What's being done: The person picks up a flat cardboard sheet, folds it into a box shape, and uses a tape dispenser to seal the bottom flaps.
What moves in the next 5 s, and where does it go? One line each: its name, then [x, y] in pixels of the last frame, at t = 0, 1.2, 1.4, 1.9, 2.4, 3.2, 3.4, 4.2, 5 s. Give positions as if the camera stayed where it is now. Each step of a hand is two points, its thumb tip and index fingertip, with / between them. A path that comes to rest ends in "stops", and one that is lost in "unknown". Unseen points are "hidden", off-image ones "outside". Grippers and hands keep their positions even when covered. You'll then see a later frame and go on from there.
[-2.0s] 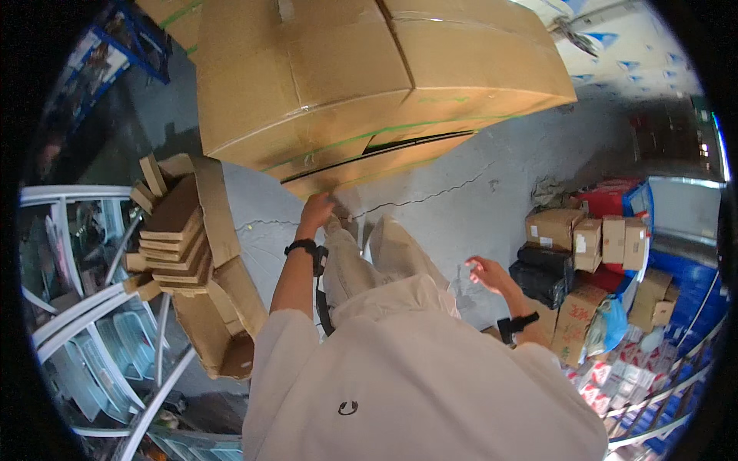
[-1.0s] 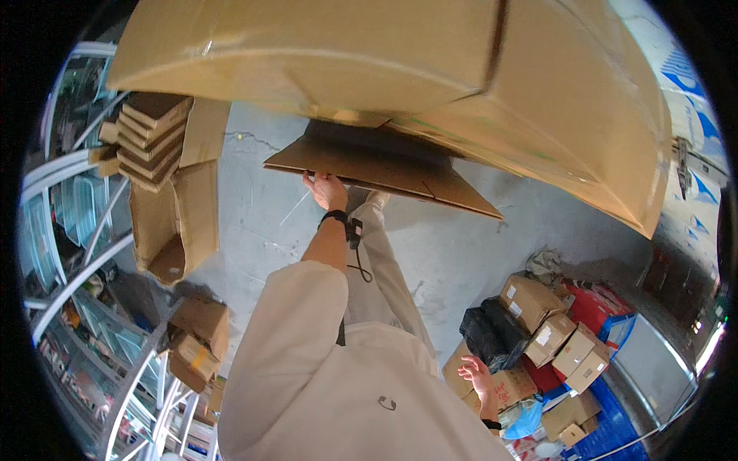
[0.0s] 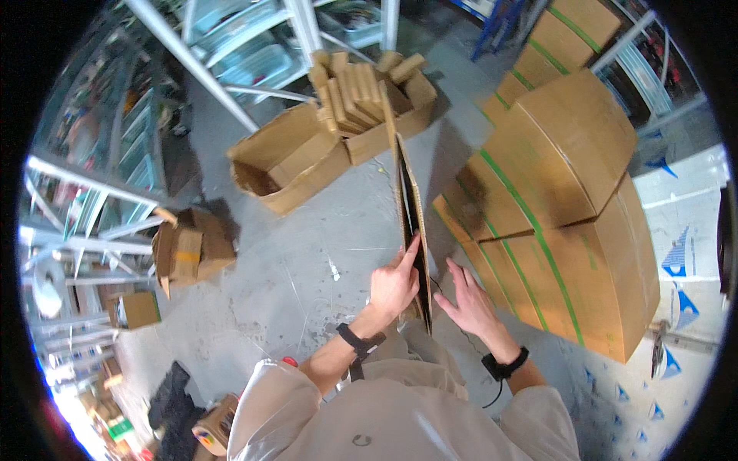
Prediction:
brown cardboard box with green stripe: [409, 213] [246, 387] [239, 382] [205, 395] [162, 368] [160, 397] [165, 388] [151, 373] [167, 375]
left hand: [408, 271]/[415, 233] [281, 439]/[260, 432] [274, 431]/[252, 426] [230, 401]/[215, 392] [196, 444]/[199, 441] [142, 355]/[147, 357] [147, 354]/[152, 355] [191, 410]/[199, 409] [194, 400]/[200, 404]
right hand: [439, 296]/[453, 260] [281, 320]/[265, 316] [268, 306]/[270, 295] [210, 373]/[207, 363] [148, 302]/[146, 301] [146, 359]/[147, 347] [143, 339]/[142, 337] [120, 334]/[121, 339] [140, 341]/[140, 342]

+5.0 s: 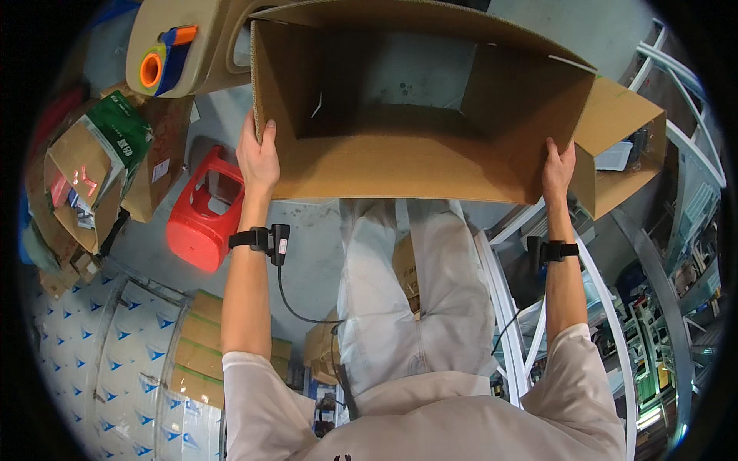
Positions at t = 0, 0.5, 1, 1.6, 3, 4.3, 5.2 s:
brown cardboard box with green stripe: [409, 106] [429, 113] [412, 112] [403, 115] [409, 78] [422, 91] [387, 109]
left hand: [269, 121]/[259, 106] [344, 119]/[299, 96] [319, 126]/[296, 88] [323, 122]/[300, 79] [357, 131]/[349, 94] [299, 69]/[279, 63] [269, 132]/[246, 126]
right hand: [551, 137]/[556, 123] [538, 140]/[549, 122] [455, 136]/[485, 104] [469, 201]/[464, 161] [520, 85]/[537, 38] [536, 120]/[543, 115] [474, 99]/[506, 79]

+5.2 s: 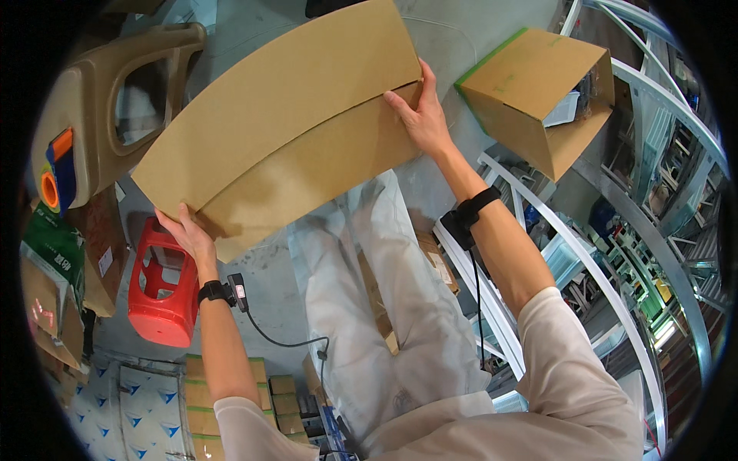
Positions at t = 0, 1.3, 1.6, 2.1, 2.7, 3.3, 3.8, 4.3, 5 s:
brown cardboard box with green stripe: [288, 138] [300, 123] [291, 133] [300, 126] [287, 122] [283, 127] stops
black device with cable bundle: hidden hidden hidden hidden hidden hidden [514, 411] [512, 404] [506, 399]
left hand: [178, 203]/[157, 203] [181, 194]/[162, 194] [179, 198]/[159, 197] [179, 196]/[159, 194] [173, 189]/[152, 189] [171, 191]/[152, 189] unknown
right hand: [385, 94]/[419, 58] [499, 408]/[495, 398] [496, 411]/[491, 402] [491, 436]/[486, 432] outside [549, 438]/[543, 445] [575, 401]/[571, 406] [543, 390]/[530, 374] [535, 405]/[516, 383]

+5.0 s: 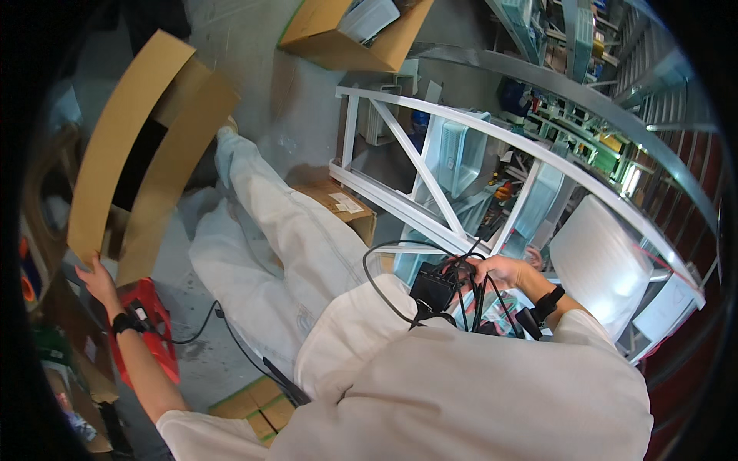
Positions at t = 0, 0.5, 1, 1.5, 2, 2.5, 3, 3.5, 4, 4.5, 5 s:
brown cardboard box with green stripe: [148, 156] [493, 238] stops
black device with cable bundle: [442, 288] [415, 265] [419, 259] [398, 271] [407, 286] [435, 299] [426, 294] [439, 295] [430, 297] [430, 299] [411, 294]
left hand: [90, 248]/[75, 261] [334, 249]/[340, 231] [370, 269]/[363, 266] [369, 269]/[363, 256] [388, 251]/[379, 245] [376, 261]/[370, 251] [398, 253]/[391, 248] [409, 248]/[411, 246] [393, 245]/[390, 239] [415, 265]/[417, 261] [408, 268]/[412, 260]
right hand: [477, 281]/[447, 269] [443, 260]/[419, 243] [447, 256]/[436, 254] [426, 276]/[407, 264] [431, 288]/[412, 265] [429, 319]/[437, 301] [429, 313]/[426, 294] [429, 323]/[439, 305] [422, 325]/[432, 308] [422, 326]/[432, 310] [406, 314]/[417, 296]

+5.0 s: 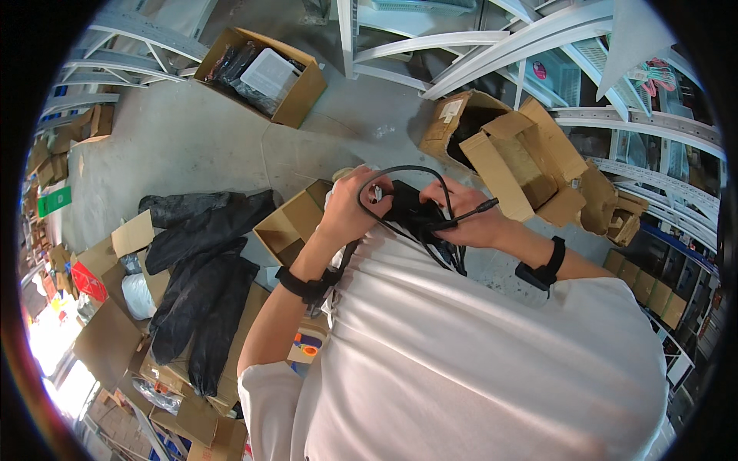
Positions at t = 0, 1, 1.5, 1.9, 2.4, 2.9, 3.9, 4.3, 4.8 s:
left hand: [386, 197]/[387, 187] [364, 202]/[376, 193] [357, 211]/[366, 201] [351, 196]/[356, 191] [354, 212]/[356, 199] [336, 219]/[338, 212] [353, 221]/[358, 215] [446, 200]/[448, 165] [194, 164]/[200, 172]
right hand: [432, 221]/[424, 200] [438, 223]/[416, 200] [408, 165]/[399, 163] [360, 215]/[367, 204] [360, 194]/[366, 192] [419, 191]/[421, 191] outside/[383, 6] [45, 166]/[90, 160] [117, 137]/[127, 132]

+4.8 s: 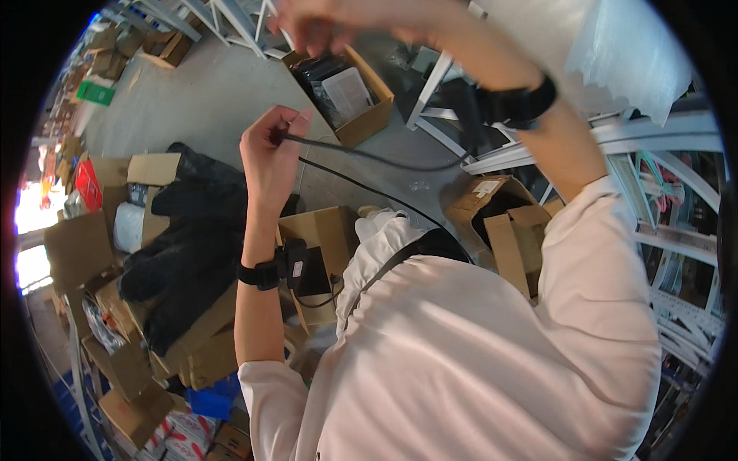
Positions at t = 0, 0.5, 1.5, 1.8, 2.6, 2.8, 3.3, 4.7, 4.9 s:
brown cardboard box with green stripe: [317, 256] [317, 256] [317, 256] [317, 256] [317, 256] [317, 256] [321, 270] [327, 257] [331, 263]
left hand: [304, 115]/[303, 126] [318, 202]/[307, 184] [424, 177]/[435, 187] [380, 179]/[389, 184] [331, 303]/[333, 298] [343, 322]/[342, 323] [350, 303]/[339, 308] [333, 311]/[336, 322] [334, 317]/[336, 325]
right hand: [297, 37]/[287, 44] [333, 169]/[342, 175] [239, 90]/[241, 98] [235, 103]/[239, 111] [277, 156]/[280, 153] [327, 210]/[317, 205] [329, 244]/[322, 240] [314, 201]/[301, 187] [314, 202]/[314, 189]

